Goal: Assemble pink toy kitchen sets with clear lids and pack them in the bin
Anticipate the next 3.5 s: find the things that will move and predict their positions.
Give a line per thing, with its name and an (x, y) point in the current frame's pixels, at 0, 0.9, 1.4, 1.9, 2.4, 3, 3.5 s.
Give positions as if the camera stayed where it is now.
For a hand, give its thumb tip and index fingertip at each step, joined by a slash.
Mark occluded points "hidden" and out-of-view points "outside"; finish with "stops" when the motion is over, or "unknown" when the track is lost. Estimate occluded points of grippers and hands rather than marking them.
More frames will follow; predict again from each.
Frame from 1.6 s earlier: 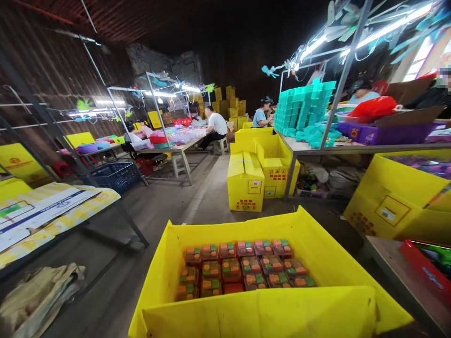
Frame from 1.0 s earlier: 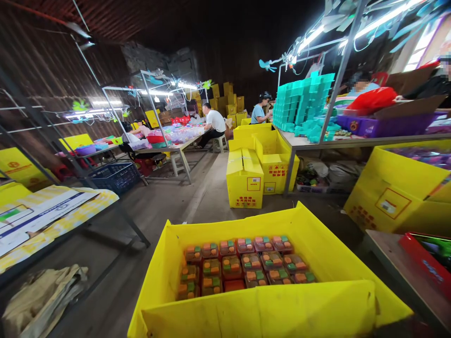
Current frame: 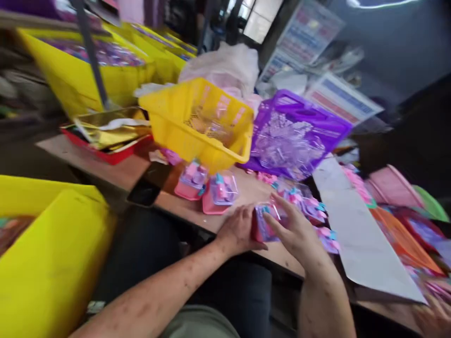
clear plastic lid: (276, 212) (274, 220) (271, 218) (270, 218) (267, 217) (271, 219) (274, 222)
right hand: (273, 212)/(278, 199) (267, 220)/(268, 202) (267, 219)/(267, 199) (268, 224)/(267, 197) (266, 223)/(266, 199) (265, 225)/(266, 199) (274, 203)/(267, 201)

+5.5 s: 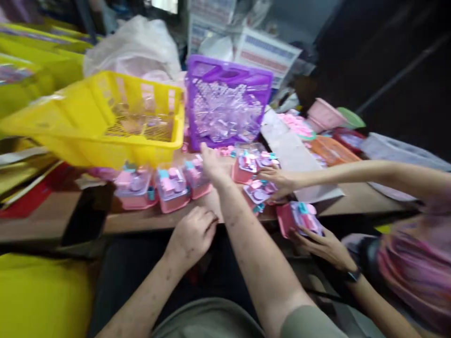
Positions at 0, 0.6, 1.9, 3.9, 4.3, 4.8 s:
pink toy kitchen set: (258, 193) (253, 188) (238, 191) (241, 195) (234, 195) (234, 195)
clear plastic lid: hidden hidden hidden (266, 157) (236, 188) (234, 189)
left hand: (216, 221)/(220, 224) (252, 207)/(242, 180) (232, 210)/(225, 183) (246, 214)/(232, 179) (249, 217)/(229, 182) (249, 217)/(229, 183)

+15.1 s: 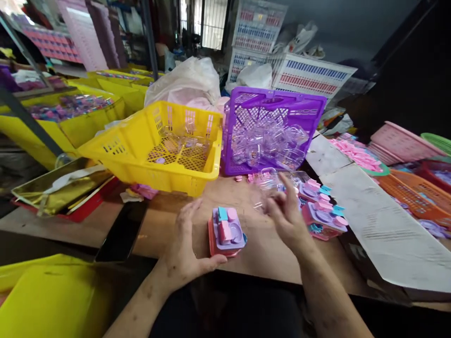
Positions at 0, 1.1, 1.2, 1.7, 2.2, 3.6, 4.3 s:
pink toy kitchen set: (226, 233) (208, 229) (206, 228) (207, 225) (206, 226) (200, 230) (206, 232)
clear plastic lid: (266, 189) (219, 220) (218, 221) (217, 218) (215, 219) (208, 223) (217, 224)
left hand: (222, 254)/(200, 201) (230, 256)/(217, 208) (229, 254)/(218, 208) (229, 257)/(215, 206) (230, 257)/(214, 208) (228, 254)/(216, 211) (229, 255)/(215, 211)
right hand: (268, 198)/(268, 177) (214, 228)/(215, 199) (213, 229)/(213, 200) (212, 223)/(213, 200) (210, 226)/(213, 200) (216, 227)/(211, 204) (215, 219)/(225, 203)

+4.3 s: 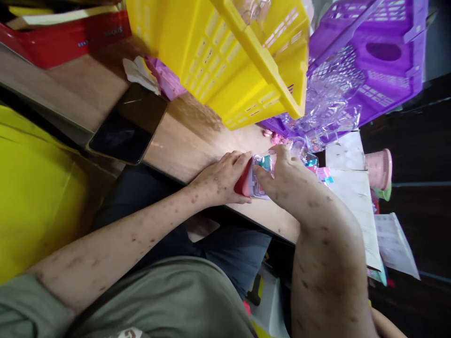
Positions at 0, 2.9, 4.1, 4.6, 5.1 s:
pink toy kitchen set: (255, 177) (222, 149) stops
pink toy kitchen set: hidden (266, 189) hidden hidden (254, 188)
clear plastic lid: (266, 174) (228, 141) stops
clear plastic lid: hidden hidden (320, 181) (284, 179) (315, 190)
left hand: (246, 201)/(256, 158) (255, 200)/(252, 157) unknown
right hand: (255, 166)/(267, 153) (270, 208)/(290, 178) (346, 189)/(324, 167) (298, 169)/(283, 157) (325, 189)/(320, 172)

